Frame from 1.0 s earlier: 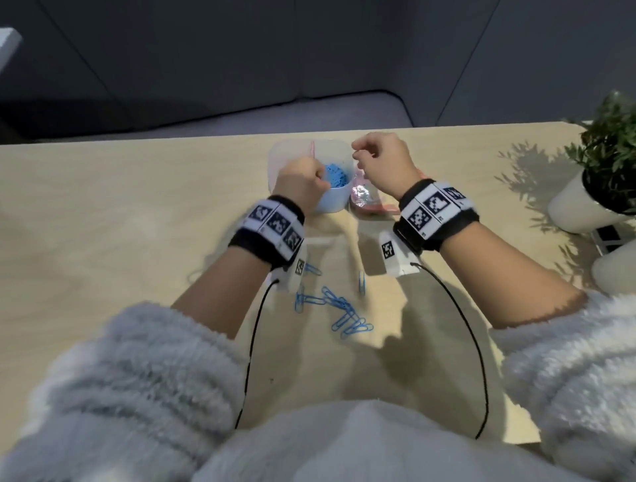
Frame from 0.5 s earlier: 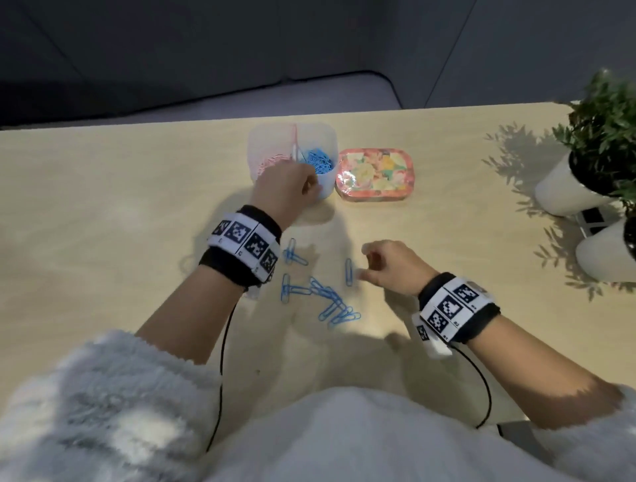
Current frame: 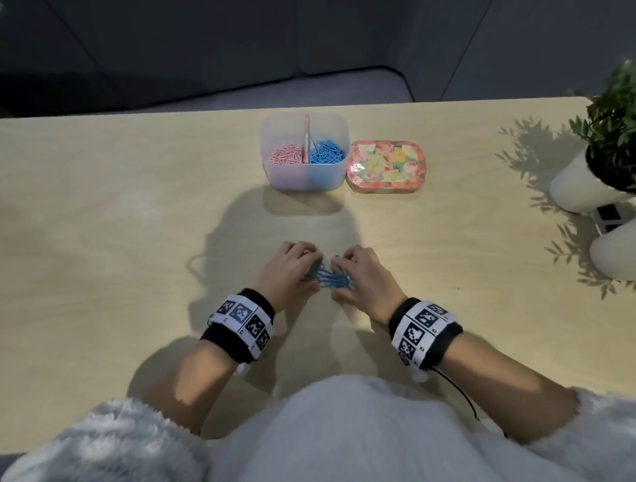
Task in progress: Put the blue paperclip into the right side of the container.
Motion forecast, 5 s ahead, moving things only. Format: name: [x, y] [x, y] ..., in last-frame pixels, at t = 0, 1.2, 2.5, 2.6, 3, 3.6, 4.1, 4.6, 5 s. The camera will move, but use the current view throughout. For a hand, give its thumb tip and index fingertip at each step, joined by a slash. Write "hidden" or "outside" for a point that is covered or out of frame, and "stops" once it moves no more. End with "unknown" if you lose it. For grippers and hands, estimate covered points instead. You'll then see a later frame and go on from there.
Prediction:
bunch of blue paperclips: [337, 279] [370, 259] hidden hidden hidden hidden hidden hidden hidden
bunch of blue paperclips: [317, 271] [287, 259] hidden hidden hidden hidden hidden hidden hidden
pair of blue paperclips: hidden [322, 275] [322, 275] [322, 275] [322, 275] [323, 276] [335, 282] hidden hidden
blue paperclip: hidden [343, 262] [343, 262] [343, 262] [343, 262] [348, 259] [359, 277] [359, 287] [354, 192]
left hand: [317, 286]/[317, 256] [282, 251]/[292, 252] [298, 252]/[293, 254] [305, 219]/[299, 220] [335, 140]/[329, 138] [322, 256]/[312, 247] [320, 290]/[316, 280] [321, 151]/[325, 158] [285, 119]/[290, 120]
right hand: [331, 295]/[334, 270] [370, 251]/[364, 249] [316, 93]/[324, 117] [320, 110]/[326, 135] [375, 210]/[377, 224] [355, 264]/[352, 262] [368, 281]/[364, 283] [368, 286]/[365, 286] [360, 194]/[357, 199]

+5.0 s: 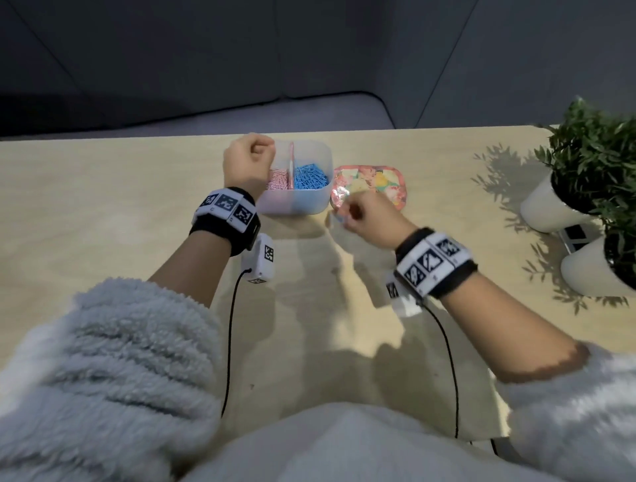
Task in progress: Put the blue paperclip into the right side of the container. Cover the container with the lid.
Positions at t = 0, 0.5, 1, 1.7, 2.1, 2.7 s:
floral lid with pink rim: [369, 185] [369, 185] [372, 181] [303, 169] [297, 174] [297, 177]
left hand: [269, 147]/[274, 148] [255, 178]/[252, 163] [255, 183]/[253, 173] [256, 155]/[256, 154] [260, 164]/[263, 154] [262, 163]/[265, 156]
right hand: [344, 219]/[342, 224] [362, 161]/[364, 162] [382, 181]/[409, 179] [311, 156]/[335, 146] [307, 168]/[333, 162] [337, 162]/[333, 160]

